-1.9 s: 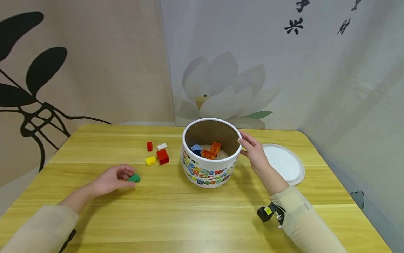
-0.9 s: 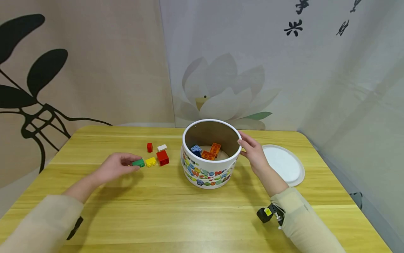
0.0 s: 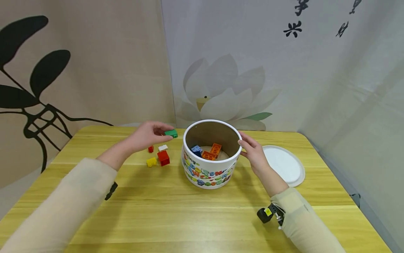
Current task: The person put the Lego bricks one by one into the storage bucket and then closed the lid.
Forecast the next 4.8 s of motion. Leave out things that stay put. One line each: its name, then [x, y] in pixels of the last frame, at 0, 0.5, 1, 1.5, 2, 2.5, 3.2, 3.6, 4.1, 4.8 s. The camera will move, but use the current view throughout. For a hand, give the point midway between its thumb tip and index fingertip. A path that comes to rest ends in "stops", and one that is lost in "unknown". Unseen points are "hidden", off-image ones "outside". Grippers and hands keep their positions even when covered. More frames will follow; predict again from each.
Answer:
green Lego brick: [171, 134] [194, 130] [207, 135] hidden hidden hidden hidden hidden hidden hidden
yellow Lego brick: [151, 162] [151, 162] [151, 162] [151, 162] [151, 162] [151, 162] [151, 161] [150, 156] [154, 145] [174, 128]
left hand: [170, 135] [192, 132] [206, 137] [191, 131] [149, 144] [144, 158] [149, 162] [147, 157] [152, 146] [170, 130]

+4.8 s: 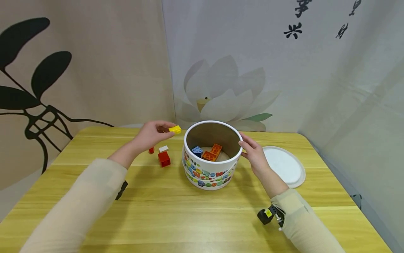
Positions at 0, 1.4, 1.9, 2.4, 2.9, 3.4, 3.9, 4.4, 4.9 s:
large red Lego brick: [164, 159] [164, 159] [164, 159] [164, 159] [164, 158] [161, 149] [164, 138] [174, 129] [194, 130]
left hand: [171, 131] [169, 141] [160, 152] [159, 158] [159, 157] [157, 148] [159, 136] [169, 127] [189, 128]

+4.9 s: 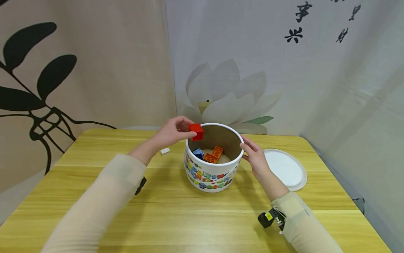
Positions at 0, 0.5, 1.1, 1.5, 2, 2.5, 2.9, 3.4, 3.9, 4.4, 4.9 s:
large red Lego brick: [196, 131] [211, 142] hidden hidden hidden hidden hidden hidden hidden hidden hidden
small red Lego brick: [153, 149] [153, 149] [153, 149] [153, 149] [154, 148] [151, 149] [149, 143] [153, 136] [163, 131] [188, 128] [207, 131]
left hand: [191, 130] [207, 137] [170, 131] [155, 139] [150, 150] [150, 150] [148, 144] [151, 137] [161, 131] [186, 128] [204, 132]

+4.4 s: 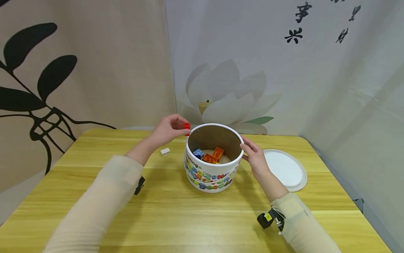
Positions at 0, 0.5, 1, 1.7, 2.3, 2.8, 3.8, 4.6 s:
small red Lego brick: [187, 128] [206, 131] hidden hidden hidden hidden hidden hidden
white Lego brick: [165, 151] [165, 151] [165, 151] [165, 151] [166, 151] [164, 147] [162, 132] [179, 124]
left hand: [186, 128] [204, 132] [188, 127] [165, 141] [162, 152] [160, 147] [158, 132] [175, 125]

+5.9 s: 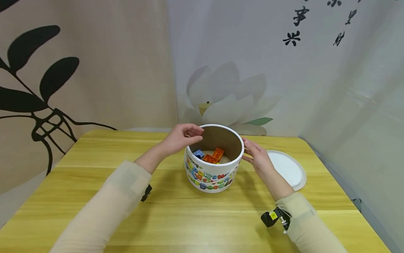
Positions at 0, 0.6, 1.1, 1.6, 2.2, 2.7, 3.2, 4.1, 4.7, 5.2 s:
white round bucket lid: [285, 170] [285, 170] [285, 170] [281, 171] [298, 173] [278, 148] [233, 134] [216, 120] [214, 140] hidden
left hand: [200, 135] [260, 150] [259, 167] [259, 171] [271, 169] [246, 144] [203, 126] [185, 117] [185, 132] unknown
right hand: [241, 140] [288, 148] [296, 158] [293, 167] [313, 164] [297, 142] [260, 124] [245, 117] [237, 135] unknown

